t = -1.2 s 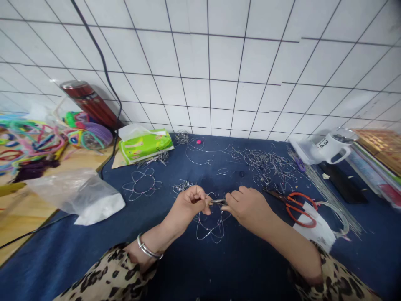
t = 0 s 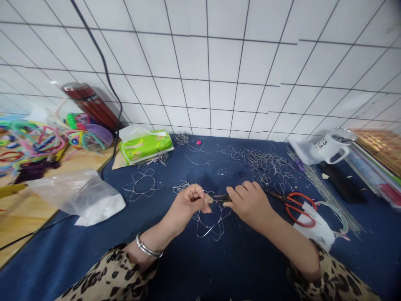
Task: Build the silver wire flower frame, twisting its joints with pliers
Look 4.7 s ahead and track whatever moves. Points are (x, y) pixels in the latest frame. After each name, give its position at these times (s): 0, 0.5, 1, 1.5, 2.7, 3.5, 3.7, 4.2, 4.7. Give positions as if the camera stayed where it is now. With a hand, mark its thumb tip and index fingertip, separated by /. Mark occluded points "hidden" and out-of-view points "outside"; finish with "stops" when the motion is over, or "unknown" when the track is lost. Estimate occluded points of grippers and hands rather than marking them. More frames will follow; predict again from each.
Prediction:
yellow-handled pliers: (224, 198) (223, 200) (224, 202) (224, 201) (224, 203) (224, 203) (224, 203) (225, 205) (240, 194)
silver wire flower frame: (212, 218) (211, 219) (212, 219) (213, 216) (214, 215) (212, 220) (211, 221) (210, 226) (211, 217)
right hand: (226, 204)/(230, 190) (225, 207)/(233, 202) (226, 207)/(233, 204) (225, 207)/(234, 206) (225, 209)/(233, 210) (226, 209)/(232, 206) (229, 208)/(232, 205) (230, 208)/(231, 202) (245, 180)/(229, 187)

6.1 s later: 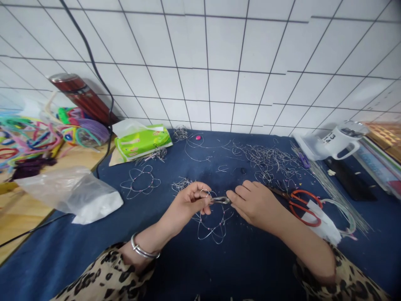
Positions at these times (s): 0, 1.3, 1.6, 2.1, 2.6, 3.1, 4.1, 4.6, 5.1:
silver wire flower frame: (212, 220) (212, 212) (211, 212) (211, 214) (211, 213) (211, 214) (211, 214) (211, 210) (214, 208)
left hand: (212, 198)/(211, 190) (208, 195)/(206, 187) (208, 195)/(205, 187) (207, 195)/(205, 190) (206, 196)/(206, 192) (206, 196)/(207, 193) (207, 198)/(210, 197) (206, 197)/(208, 193) (203, 196)/(199, 197)
right hand: (237, 201)/(229, 195) (233, 206)/(229, 196) (233, 206)/(229, 197) (234, 206)/(230, 200) (234, 208)/(230, 203) (234, 208)/(230, 202) (233, 214)/(235, 213) (232, 209)/(230, 202) (235, 202)/(230, 190)

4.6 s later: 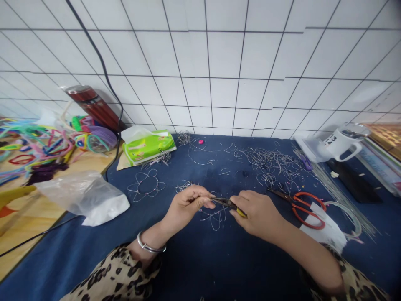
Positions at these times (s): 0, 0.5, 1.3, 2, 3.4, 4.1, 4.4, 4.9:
yellow-handled pliers: (231, 204) (234, 199) (234, 201) (234, 196) (228, 197) stops
silver wire flower frame: (214, 212) (216, 210) (218, 209) (211, 211) (206, 216) stops
left hand: (209, 199)/(211, 196) (206, 198)/(202, 199) (205, 204)/(201, 212) (210, 195)/(206, 189) (201, 195)/(205, 197) (175, 196)/(178, 200) (185, 197)/(185, 201) (177, 183)/(178, 186)
right hand: (235, 210)/(232, 204) (237, 204)/(232, 192) (236, 205)/(231, 193) (232, 204)/(229, 197) (228, 205)/(228, 200) stops

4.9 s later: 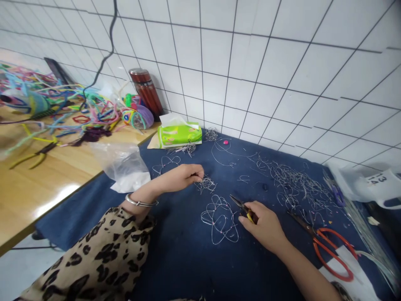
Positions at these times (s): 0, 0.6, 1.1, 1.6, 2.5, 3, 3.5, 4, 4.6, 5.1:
yellow-handled pliers: (246, 210) (245, 211) (256, 211) (249, 219) (256, 207) (234, 189) (228, 178) (270, 185) (275, 177) (276, 178)
short silver wire piece: (204, 179) (204, 176) (236, 208) (240, 217) (243, 205) (224, 194) (218, 185) (258, 192) (262, 181) (262, 183)
short silver wire piece: hidden hidden hidden hidden (202, 174) (200, 173) (205, 174) (262, 187) (261, 175) (261, 178)
left hand: (200, 178)/(200, 181) (201, 178)/(204, 177) (222, 207)/(236, 208) (229, 217)/(239, 219) (198, 175)/(199, 176) (195, 174)/(200, 170) (201, 174)/(203, 176) (264, 190)/(261, 187) (261, 180)/(257, 181) (264, 180)/(258, 180)
right hand: (243, 217)/(243, 210) (243, 218)/(242, 210) (249, 215)/(249, 213) (244, 221)/(244, 225) (248, 212)/(250, 216) (232, 196)/(232, 198) (223, 184)/(222, 182) (264, 198)/(262, 198) (266, 182)/(265, 184) (266, 182)/(265, 185)

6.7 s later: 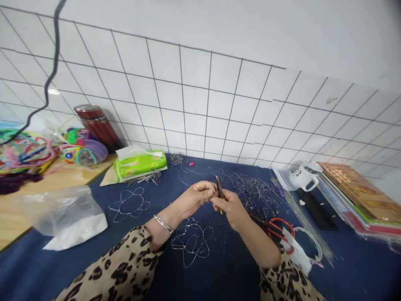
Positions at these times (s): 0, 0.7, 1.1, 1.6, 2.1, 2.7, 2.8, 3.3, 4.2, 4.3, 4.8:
yellow-handled pliers: (220, 191) (222, 191) (222, 190) (215, 202) (215, 200) stops
short silver wire piece: (214, 192) (213, 190) (206, 175) (204, 178) (206, 178) (208, 180) stops
left hand: (214, 192)/(214, 192) (213, 187)/(212, 191) (203, 176)/(204, 180) (200, 175)/(199, 175) (200, 178)/(201, 177) (204, 180)/(206, 179) (206, 181)/(209, 182) stops
right hand: (214, 198)/(215, 201) (216, 197)/(217, 200) (218, 194)/(217, 193) (211, 200)/(211, 212) (212, 201)/(211, 213) (211, 201)/(212, 213) (212, 201)/(212, 212) (211, 201)/(211, 213) (211, 200)/(210, 210) stops

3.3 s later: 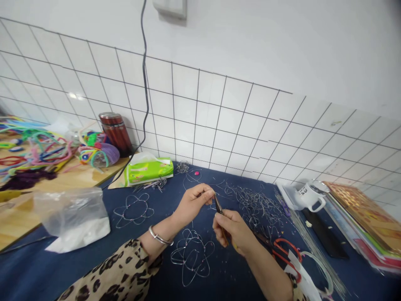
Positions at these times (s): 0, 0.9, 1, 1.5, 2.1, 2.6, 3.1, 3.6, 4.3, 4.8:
yellow-handled pliers: (220, 212) (220, 210) (220, 210) (219, 211) (219, 210) (218, 211) (217, 214) (220, 216) (218, 220) (218, 220)
short silver wire piece: (215, 193) (216, 194) (216, 194) (216, 194) (216, 195) (215, 196) (213, 198) (213, 204) stops
left hand: (214, 192)/(215, 197) (213, 192)/(216, 195) (213, 193)/(215, 195) (213, 193)/(214, 197) (213, 194)/(216, 197) (213, 194)/(214, 199) (213, 194)/(211, 200) (214, 198)/(210, 206) (213, 196)/(212, 196) (215, 198)/(213, 199)
right hand: (217, 214)/(216, 227) (216, 213)/(214, 223) (217, 213)/(215, 224) (215, 214)/(213, 223) (215, 214)/(213, 223) (214, 215)/(213, 225) (214, 218)/(214, 227) (218, 222)/(225, 230) (218, 228)/(218, 239) (217, 228)/(217, 239)

